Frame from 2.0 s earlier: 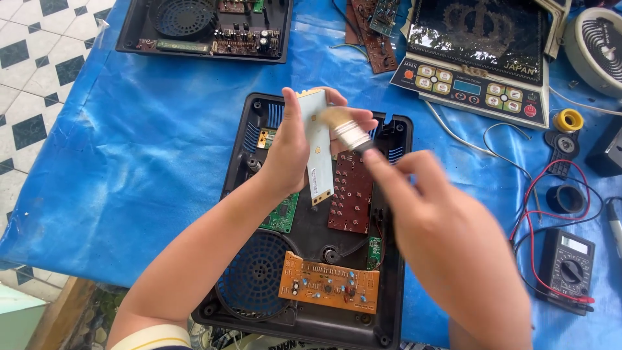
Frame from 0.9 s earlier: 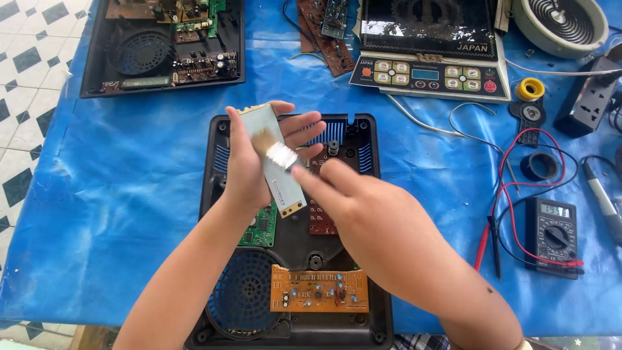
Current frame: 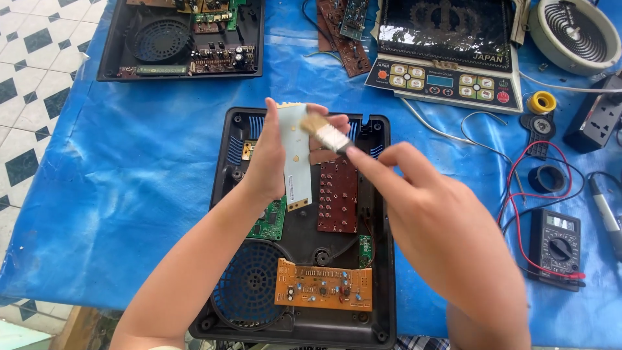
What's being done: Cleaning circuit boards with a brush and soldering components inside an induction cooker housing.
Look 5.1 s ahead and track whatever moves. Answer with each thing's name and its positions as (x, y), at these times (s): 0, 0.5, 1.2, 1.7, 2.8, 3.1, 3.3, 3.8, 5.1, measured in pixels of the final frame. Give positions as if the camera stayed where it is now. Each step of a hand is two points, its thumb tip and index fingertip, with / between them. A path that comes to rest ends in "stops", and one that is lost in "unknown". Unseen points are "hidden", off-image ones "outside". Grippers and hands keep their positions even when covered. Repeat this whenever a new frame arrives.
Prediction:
small paintbrush with dark handle: (352, 153) (347, 218) (424, 223) (424, 228) stops
long narrow green circuit board with pale back: (296, 157) (273, 145) (261, 139) (313, 188) (303, 203) stops
left hand: (269, 100)/(327, 113) (233, 91)/(293, 97) (211, 91)/(270, 91) (312, 154)/(314, 125) (291, 171)/(303, 161) (291, 169)/(300, 171) (288, 169)/(288, 177) (300, 164)/(298, 161) (289, 155)/(290, 168)
right hand: (402, 196)/(359, 153) (411, 241)/(333, 218) (412, 234)/(418, 201) (324, 203)/(329, 161) (323, 200)/(321, 186) (319, 204)/(317, 191) (301, 224)/(299, 210) (297, 245)/(300, 219) (293, 248)/(299, 217)

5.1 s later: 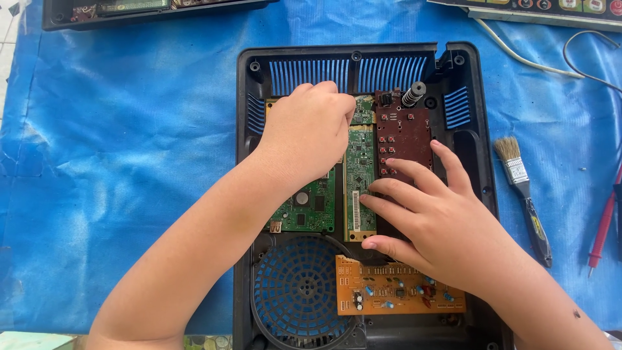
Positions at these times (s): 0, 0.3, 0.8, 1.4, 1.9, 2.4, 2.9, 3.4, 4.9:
small paintbrush with dark handle: (526, 198) (526, 198) (526, 198) (526, 198) (526, 198) (526, 198) (526, 198) (526, 198) (402, 191)
left hand: (334, 114)/(336, 132) (335, 113)/(337, 131) (332, 106)/(336, 121) (318, 110)/(349, 121) (330, 112)/(341, 137) (328, 108)/(346, 135) (327, 108)/(345, 135) (325, 110)/(346, 134) (357, 126)/(349, 114)
right hand: (363, 244)/(363, 199) (363, 255)/(357, 202) (353, 266)/(323, 222) (378, 247)/(360, 193) (380, 240)/(363, 193) (397, 225)/(378, 180) (409, 192)/(409, 156) outside (433, 265)/(419, 248)

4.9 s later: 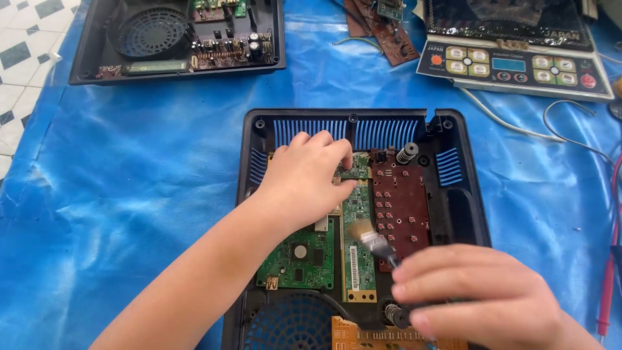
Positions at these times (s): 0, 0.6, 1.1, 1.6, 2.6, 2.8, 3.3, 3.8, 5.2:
small paintbrush with dark handle: (397, 261) (377, 312) outside outside outside stops
left hand: (354, 183)/(346, 171) (354, 184)/(346, 171) (356, 187)/(343, 175) (359, 186)/(346, 176) (355, 186)/(341, 179) (356, 186)/(341, 177) (352, 183)/(342, 171) (351, 184)/(345, 170) (345, 164)/(341, 165)
right hand: (432, 340)/(417, 319) outside/(396, 341) outside outside outside outside unknown

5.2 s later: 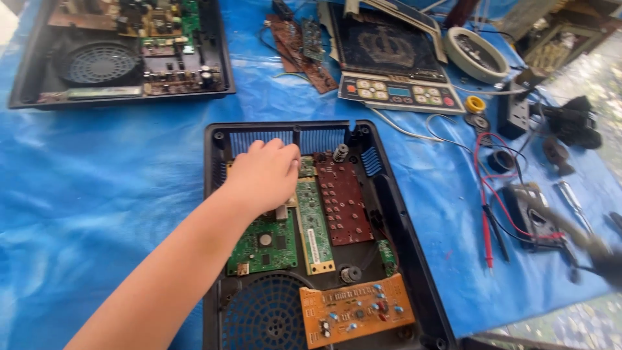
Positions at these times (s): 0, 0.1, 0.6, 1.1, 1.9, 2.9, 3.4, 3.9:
white and grey soldering iron: (603, 258) (569, 192) (422, 98) (414, 122) (401, 118) (378, 149) (372, 158) (371, 161)
left hand: (296, 167)/(292, 170) (292, 164)/(294, 170) (294, 163)/(295, 173) (287, 156)/(290, 162) (291, 155)/(296, 169) (310, 184)/(331, 184) stops
right hand: (601, 214)/(601, 200) (568, 202)/(568, 188) (442, 73)/(429, 76) (394, 96)/(383, 93) (374, 112)/(371, 114) (358, 145)/(352, 135) (349, 155)/(344, 143) (347, 160)/(341, 149)

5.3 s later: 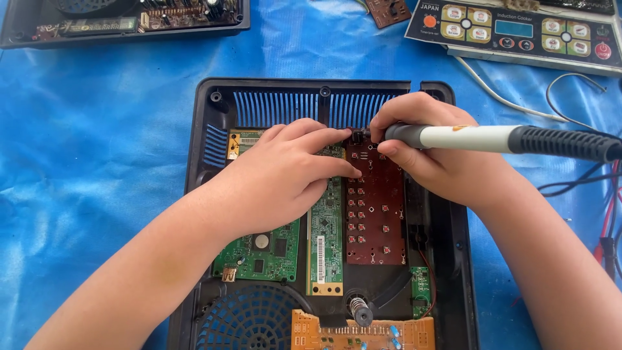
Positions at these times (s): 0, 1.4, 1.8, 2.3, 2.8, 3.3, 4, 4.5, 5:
white and grey soldering iron: (435, 137) (440, 128) (442, 131) (438, 131) (435, 132) (435, 130) (437, 139) (434, 145) (427, 154)
right hand: (381, 143)/(379, 125) (391, 137)/(390, 98) (393, 137)/(398, 96) (390, 139)/(407, 121) (386, 131)/(404, 125) (385, 132)/(404, 125) (391, 145)/(406, 127) (386, 149)/(401, 132) (378, 151)/(389, 140)

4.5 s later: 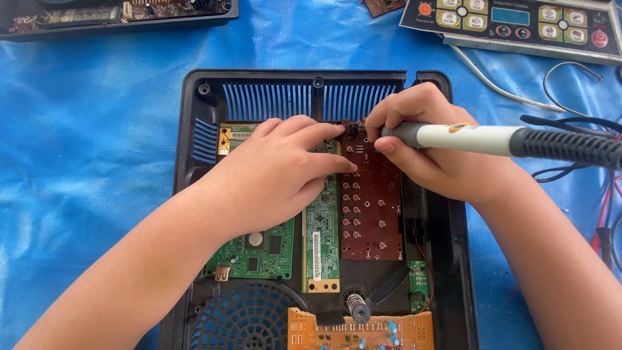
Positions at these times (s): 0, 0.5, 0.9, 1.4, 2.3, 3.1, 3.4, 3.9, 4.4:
right hand: (381, 141)/(396, 123) (373, 143)/(384, 133) (386, 136)/(396, 126) (380, 135)/(388, 124) (380, 142)/(389, 125) (377, 143)/(387, 127) (379, 138)/(391, 124) (378, 139)/(390, 126) (380, 137)/(383, 124)

